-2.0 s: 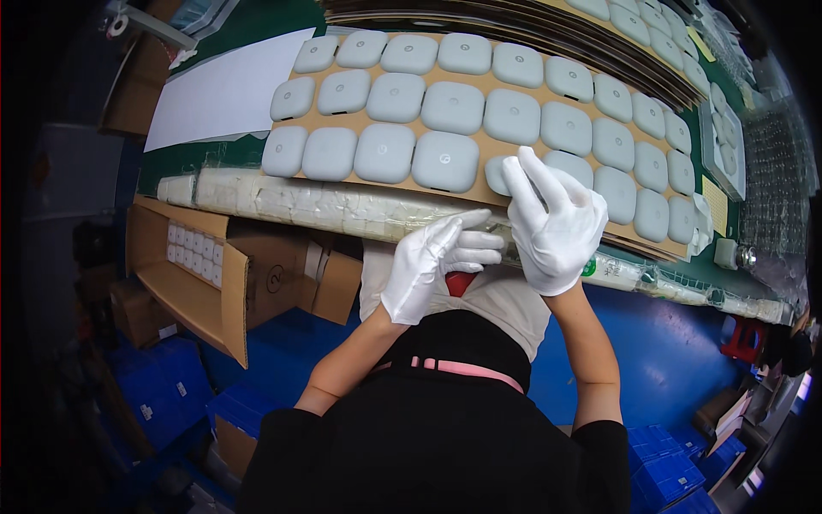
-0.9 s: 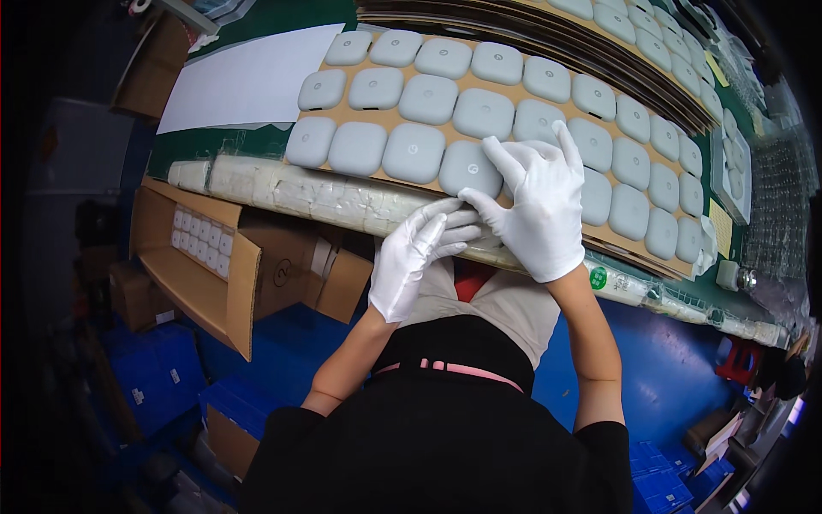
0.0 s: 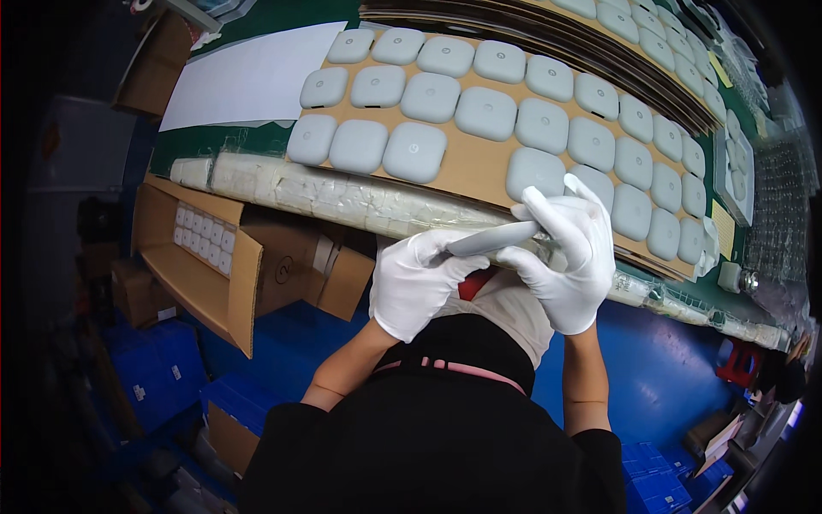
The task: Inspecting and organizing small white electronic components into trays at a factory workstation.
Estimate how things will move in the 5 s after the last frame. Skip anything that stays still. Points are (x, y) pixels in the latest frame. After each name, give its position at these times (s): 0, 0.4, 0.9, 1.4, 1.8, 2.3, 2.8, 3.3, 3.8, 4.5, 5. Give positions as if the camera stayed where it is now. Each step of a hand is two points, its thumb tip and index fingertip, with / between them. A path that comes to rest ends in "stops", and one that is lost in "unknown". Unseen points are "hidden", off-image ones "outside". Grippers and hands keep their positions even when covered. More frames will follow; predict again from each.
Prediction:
white rounded square plastic cover: (492, 239) (493, 245) (496, 239) (508, 254) (518, 263) (503, 251) (504, 248) (481, 226) (468, 174) (476, 155) (476, 155)
white rounded square plastic cover: (415, 152) (415, 152) (415, 152) (415, 152) (415, 152) (415, 152) (415, 152) (415, 152) (415, 152) (415, 152) (405, 175)
left hand: (475, 264)/(470, 231) (474, 266)/(474, 225) (480, 264)/(475, 233) (487, 265)/(489, 251) (494, 260)/(499, 267) (462, 220)/(477, 221) (463, 225)/(472, 216) (471, 226)/(468, 208) (409, 217)/(433, 214) (389, 213)/(413, 203) (391, 196)/(403, 185)
right hand: (508, 250)/(520, 197) (543, 263)/(532, 217) (546, 254)/(525, 205) (535, 277)/(511, 239) (526, 278)/(525, 235) (547, 253)/(513, 238) (570, 239)/(510, 229) (490, 260)/(504, 211) (491, 190)/(488, 153) (446, 164)/(447, 122) (432, 180)/(422, 142)

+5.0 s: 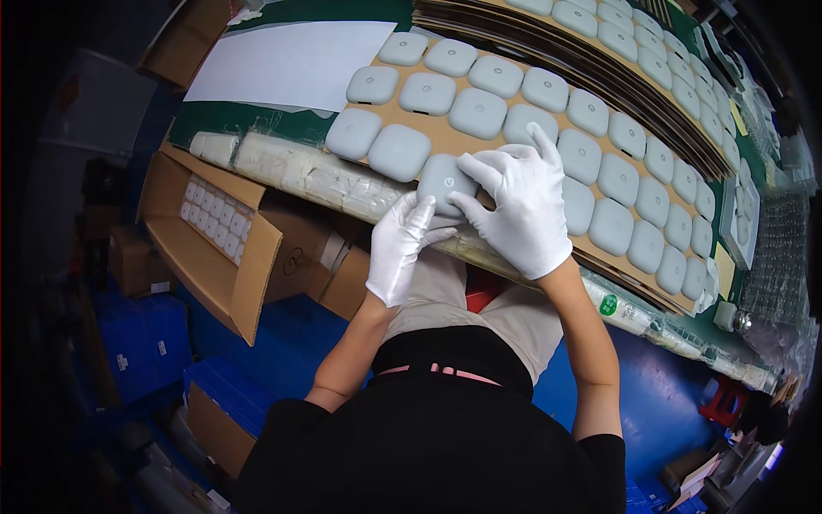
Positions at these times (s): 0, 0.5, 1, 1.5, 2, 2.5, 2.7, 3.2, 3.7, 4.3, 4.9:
white rounded square plastic cover: (447, 184) (466, 211) (485, 235) (501, 251) (512, 263) (532, 264) (525, 267) (531, 257) (517, 252) (519, 261) (487, 247)
left hand: (428, 201)/(439, 192) (442, 227)/(468, 219) (468, 254)/(461, 224) (485, 267)/(476, 245) (507, 295)/(497, 261) (522, 315)/(519, 270) (513, 304)/(503, 256) (495, 271)/(518, 254) (481, 254)/(493, 222) (483, 251)/(488, 235) (470, 254)/(461, 221)
right hand: (471, 192)/(470, 154) (469, 242)/(509, 169) (493, 255)/(528, 192) (501, 256)/(538, 192) (527, 268)/(534, 224) (548, 245)/(527, 224) (549, 243)/(528, 216) (561, 241)/(538, 218) (559, 255)/(530, 241) (565, 238)/(542, 248) (521, 249)/(515, 225)

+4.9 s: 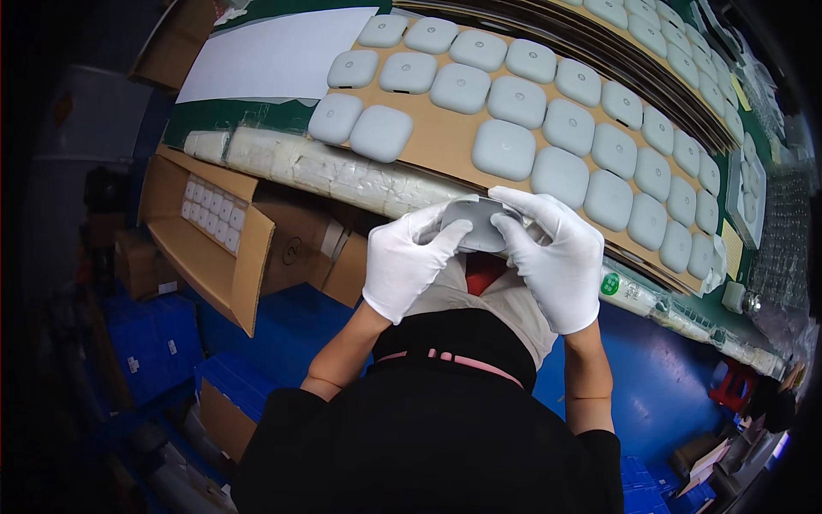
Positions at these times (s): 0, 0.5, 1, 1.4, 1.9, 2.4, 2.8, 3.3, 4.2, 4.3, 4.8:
white rounded square plastic cover: (475, 225) (436, 150) (440, 140) (444, 129) stops
white rounded square plastic cover: (380, 134) (380, 134) (380, 134) (380, 134) (373, 151) (419, 197) (428, 208) (464, 207) (486, 214) (498, 220) (517, 218)
left hand: (460, 233)/(450, 200) (369, 188)/(384, 173) (356, 172)/(373, 166) (357, 166)/(372, 166) (376, 161)/(380, 159) (420, 229)/(402, 197) (414, 222)/(424, 199) (421, 207)/(449, 203) (476, 257)/(473, 222) (488, 264)/(490, 227) (500, 289)/(507, 253)
right hand: (510, 226)/(503, 200) (459, 164)/(447, 141) (458, 169)/(460, 139) (422, 141)/(425, 111) (409, 159)/(399, 125) (438, 214)/(445, 144) (444, 244)/(463, 167) (511, 218)/(499, 180) (471, 261)/(512, 178) (493, 259)/(520, 174) (575, 210)/(499, 175)

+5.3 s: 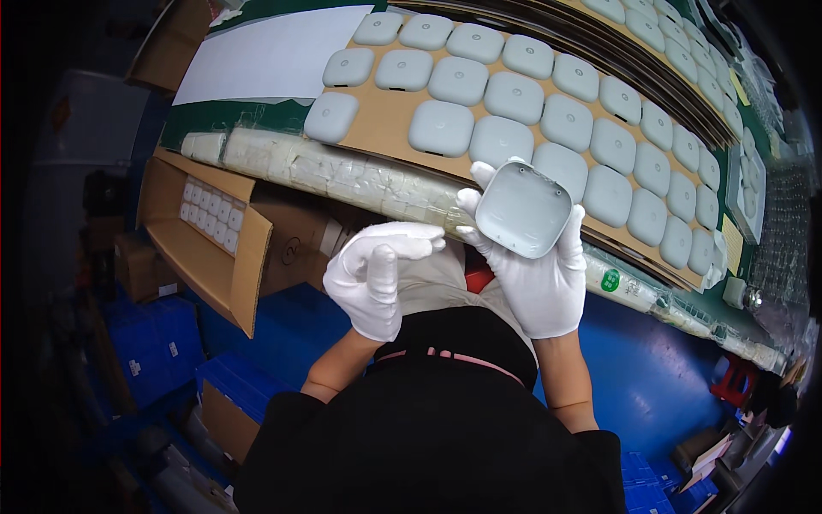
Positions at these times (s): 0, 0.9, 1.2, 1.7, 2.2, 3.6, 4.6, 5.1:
white rounded square plastic cover: (523, 209) (375, 185) (365, 116) (380, 120) (383, 112) stops
white rounded square plastic cover: (330, 117) (330, 117) (330, 117) (333, 117) (313, 120) (446, 223) (460, 222) (470, 221)
left hand: (388, 250)/(419, 235) (385, 186)/(371, 180) (312, 141)/(299, 133) (342, 128)/(310, 107) (321, 137)/(294, 109) (434, 239)/(431, 202) (440, 244)/(425, 204) (432, 217)/(444, 188)
right hand: (577, 201)/(508, 164) (408, 171)/(396, 152) (390, 118)/(379, 100) (389, 140)/(388, 128) (392, 158)/(385, 122) (511, 187)/(472, 197) (502, 197)/(485, 190) (497, 192)/(483, 163)

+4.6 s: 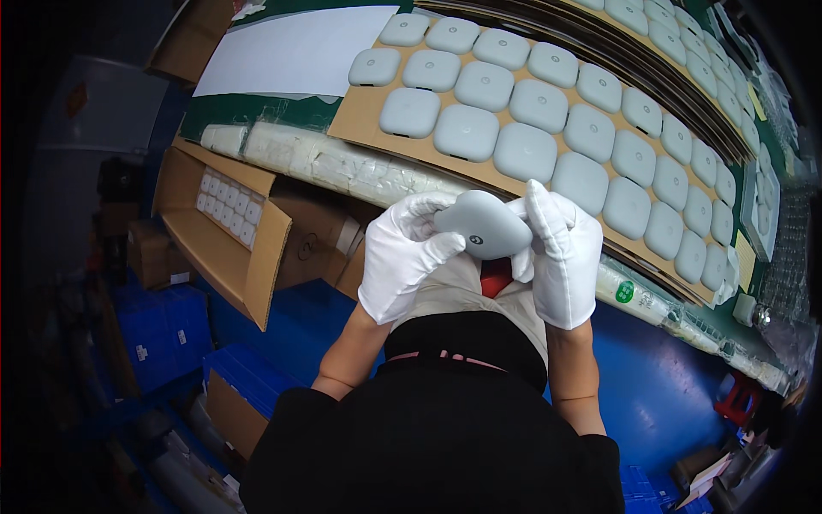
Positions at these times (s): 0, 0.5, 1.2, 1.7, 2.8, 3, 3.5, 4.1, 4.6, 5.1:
white rounded square plastic cover: (483, 225) (493, 225) (502, 222) (529, 220) (419, 193) (334, 125) (357, 112) (355, 104) (362, 100) (362, 100)
left hand: (461, 245)/(449, 205) (455, 219)/(467, 190) (478, 244)/(467, 196) (515, 274)/(518, 236) (415, 191)/(416, 169) (328, 123)/(320, 102) (357, 107)/(334, 92) (373, 123)/(344, 91) (361, 70)/(352, 56) (341, 67)/(352, 67)
right hand: (526, 202)/(509, 194) (521, 197)/(508, 167) (544, 210)/(531, 178) (558, 226)/(522, 165) (430, 235)/(452, 153) (449, 217)/(482, 139) (509, 221)/(539, 162) (529, 241)/(550, 188) (538, 253)/(550, 207) (693, 275)/(701, 241)

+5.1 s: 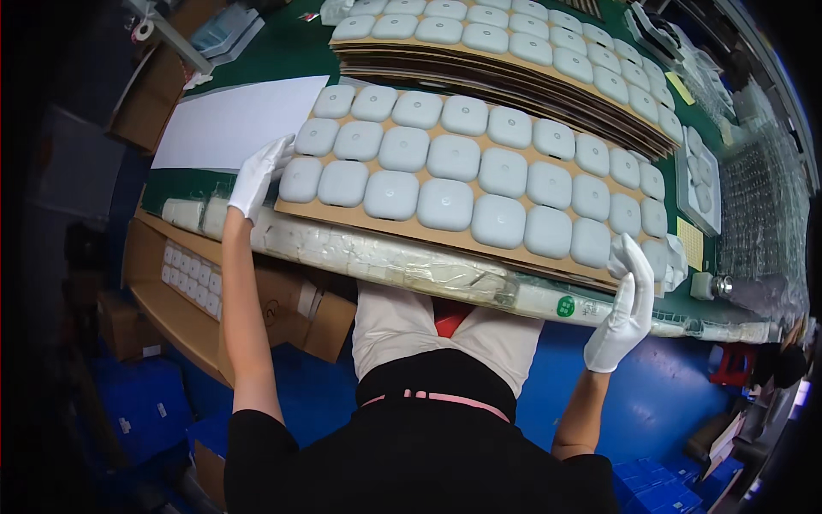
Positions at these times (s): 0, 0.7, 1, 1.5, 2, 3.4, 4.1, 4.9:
white rounded square plastic cover: (444, 204) (444, 204) (444, 204) (445, 201) (449, 202) (445, 208) (453, 223) (457, 232)
white rounded square plastic cover: (392, 195) (392, 195) (392, 195) (391, 189) (393, 191) (390, 197) (397, 213) (401, 227)
white rounded square plastic cover: (343, 182) (343, 182) (343, 182) (341, 173) (342, 176) (339, 186) (339, 202) (343, 218)
white rounded square plastic cover: (299, 179) (299, 179) (299, 179) (295, 167) (291, 172) (291, 181) (287, 194) (290, 209)
white rounded square plastic cover: (498, 221) (498, 221) (498, 221) (499, 221) (502, 219) (499, 223) (507, 237) (507, 240)
cardboard tray of white covers: (527, 179) (527, 179) (529, 179) (529, 180) (532, 180) (529, 178) (537, 190) (536, 196)
left hand: (279, 143)/(290, 140) (269, 142)/(276, 141) (278, 143)/(285, 137) (281, 125)/(297, 128) (289, 129)/(309, 135) (298, 131)/(306, 142) (291, 149)/(299, 162) (286, 179)/(289, 183)
right hand: (626, 275)/(628, 243) (680, 242)/(666, 244) (678, 240)/(667, 244) (678, 242)/(668, 239) (682, 238)/(670, 227) (664, 224)/(659, 221) (682, 241)/(676, 234) (681, 245)/(677, 235)

